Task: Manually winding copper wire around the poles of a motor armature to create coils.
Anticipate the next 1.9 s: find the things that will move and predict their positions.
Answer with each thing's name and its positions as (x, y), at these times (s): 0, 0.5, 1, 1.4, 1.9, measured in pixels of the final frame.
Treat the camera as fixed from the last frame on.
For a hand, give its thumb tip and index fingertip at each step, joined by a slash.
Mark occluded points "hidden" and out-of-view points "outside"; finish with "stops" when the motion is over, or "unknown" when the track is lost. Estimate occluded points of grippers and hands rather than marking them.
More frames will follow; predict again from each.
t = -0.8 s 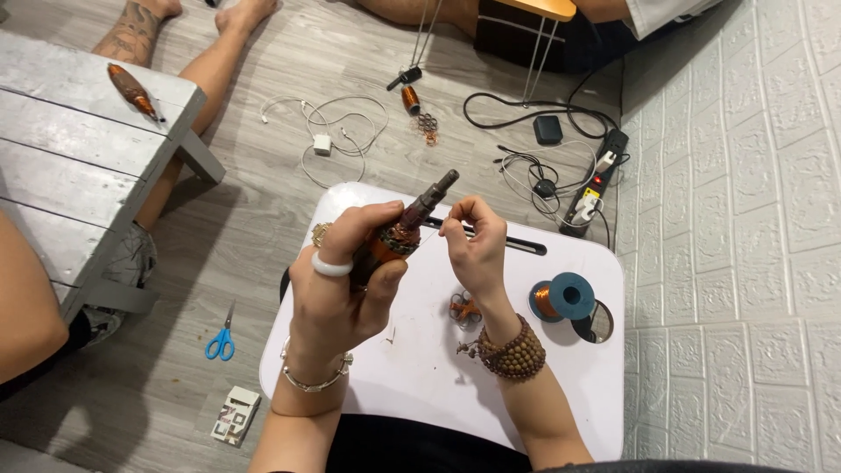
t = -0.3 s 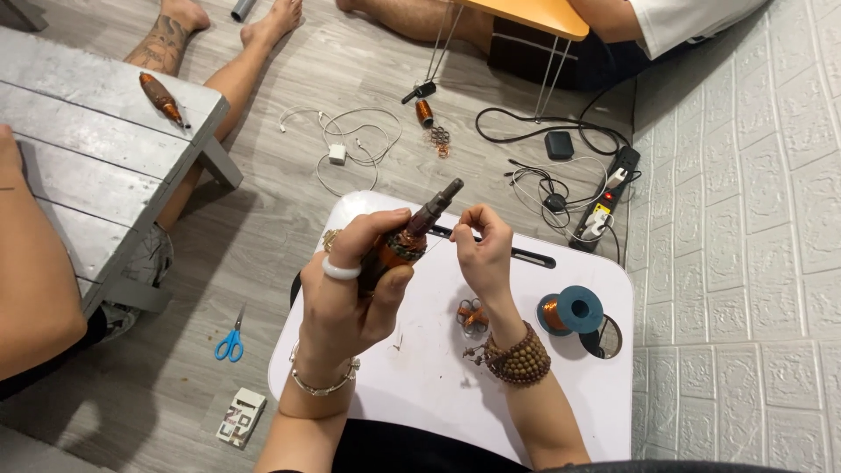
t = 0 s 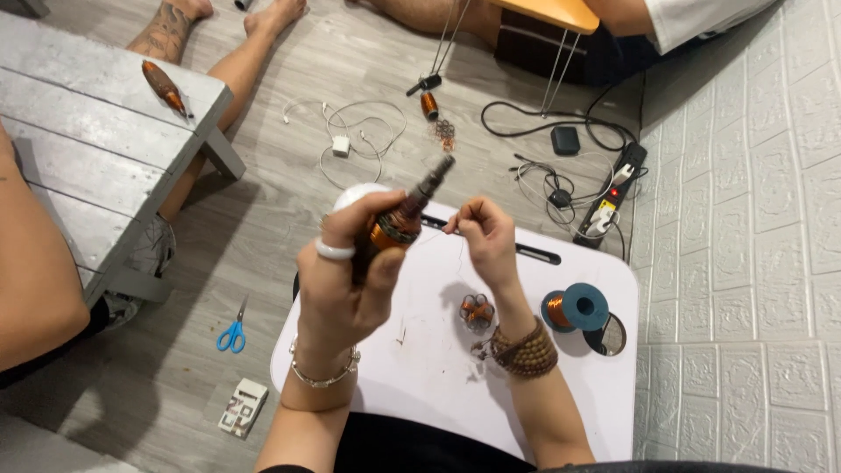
motor armature with copper windings: (396, 226) (300, 186) (322, 197) (323, 206) (356, 225)
thin copper wire strand: (440, 230) (406, 217) (425, 230) (417, 235) (414, 237)
left hand: (397, 248)/(394, 196) (304, 205)/(291, 152) (334, 210)/(317, 161) (329, 220)/(312, 169) (365, 243)/(335, 192)
right hand: (460, 220)/(460, 222) (494, 228)/(488, 224) (494, 245)/(490, 238) (501, 238)/(501, 231) (479, 216)/(474, 217)

